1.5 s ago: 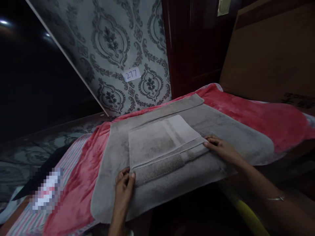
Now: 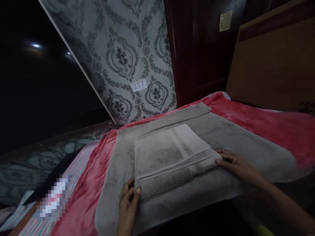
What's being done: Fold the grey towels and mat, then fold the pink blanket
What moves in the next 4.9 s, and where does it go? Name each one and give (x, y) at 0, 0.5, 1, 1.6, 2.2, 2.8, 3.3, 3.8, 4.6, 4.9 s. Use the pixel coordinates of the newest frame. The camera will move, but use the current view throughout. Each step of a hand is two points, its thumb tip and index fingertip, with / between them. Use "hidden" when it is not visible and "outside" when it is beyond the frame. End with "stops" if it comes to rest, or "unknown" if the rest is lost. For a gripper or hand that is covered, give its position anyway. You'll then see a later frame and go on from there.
left hand: (141, 188)/(142, 190) (133, 171)/(135, 167) (168, 161)/(164, 148) (161, 171)/(156, 157) (158, 144)/(152, 137) (154, 149)/(148, 141) (154, 160)/(149, 151) (168, 182)/(165, 165) (166, 168)/(170, 164) (164, 171)/(168, 170)
right hand: (213, 160)/(211, 162) (212, 144)/(207, 143) (173, 154)/(168, 144) (187, 158)/(182, 146) (164, 140)/(163, 132) (176, 138)/(176, 131) (184, 144)/(182, 135) (183, 163)/(177, 151) (189, 160)/(179, 159) (193, 161)/(183, 161)

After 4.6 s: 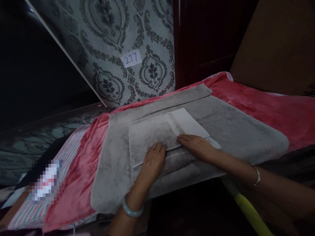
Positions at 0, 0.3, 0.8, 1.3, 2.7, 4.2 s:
small folded grey towel with a pale band: (168, 142) (168, 142) (168, 142) (168, 142) (168, 142) (163, 133)
left hand: (161, 152)/(166, 148) (159, 155)/(163, 154) (155, 167)/(160, 156) (158, 152)/(156, 139) (133, 174)/(141, 163) (133, 122)/(132, 123)
right hand: (185, 144)/(175, 143) (189, 145)/(179, 145) (190, 147)/(183, 145) (165, 138)/(161, 127) (193, 158)/(180, 140) unknown

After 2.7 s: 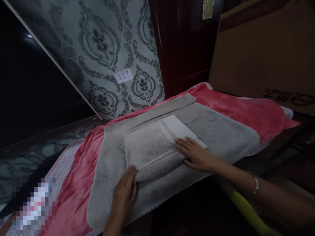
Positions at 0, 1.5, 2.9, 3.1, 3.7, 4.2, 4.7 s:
small folded grey towel with a pale band: (159, 146) (157, 140) (158, 141) stops
left hand: (131, 183)/(138, 170) (128, 131)/(128, 133) (135, 148)/(135, 151) (139, 146)/(138, 148) (137, 150)/(138, 155) stops

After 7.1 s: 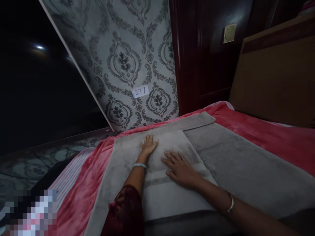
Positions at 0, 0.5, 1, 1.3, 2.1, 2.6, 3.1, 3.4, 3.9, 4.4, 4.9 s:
left hand: (157, 140)/(152, 136) (166, 156)/(161, 147) (167, 156)/(161, 147) (160, 156)/(157, 146) (147, 150)/(141, 141) (151, 152)/(144, 144) (156, 154)/(153, 147) (156, 152)/(154, 147) (162, 174)/(162, 161) (145, 195)/(143, 179) (143, 211)/(147, 204)
right hand: (168, 173)/(161, 160) (166, 145)/(164, 138) (175, 137)/(175, 131) (161, 150)/(157, 144) (150, 155)/(144, 150) (153, 140)/(152, 137) (176, 147)/(173, 140) (179, 155)/(177, 145) (181, 171)/(177, 157) (215, 182)/(207, 170) (217, 188)/(208, 172)

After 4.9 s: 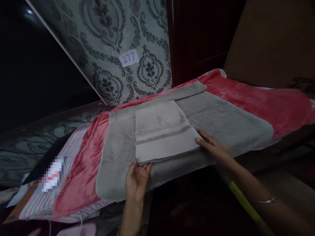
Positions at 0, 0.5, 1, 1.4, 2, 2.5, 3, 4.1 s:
small folded grey towel with a pale band: (163, 129) (163, 129) (161, 130) (144, 157) (142, 155) (150, 142) (161, 140) (159, 139)
left hand: (137, 158)/(140, 154) (166, 145)/(165, 140) (170, 145)/(164, 138) (124, 176)/(122, 169) (121, 175)/(119, 173) (118, 146)/(118, 141) (125, 138)/(122, 133) (138, 116)/(139, 114)
right hand: (195, 138)/(191, 130) (195, 138)/(193, 127) (200, 134)/(194, 126) (186, 125)/(184, 115) (157, 123)/(158, 122) (174, 110)/(175, 111) (181, 118)/(181, 114) (166, 115)/(167, 108)

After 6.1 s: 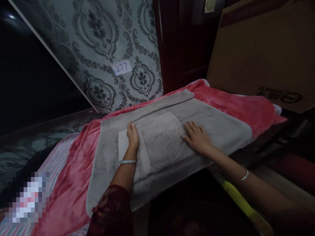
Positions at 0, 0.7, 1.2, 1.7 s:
left hand: (134, 123)/(134, 121) (138, 146)/(134, 138) stops
right hand: (180, 136)/(182, 125) (171, 157)/(171, 140) (159, 137)/(155, 126) (147, 130)/(146, 124)

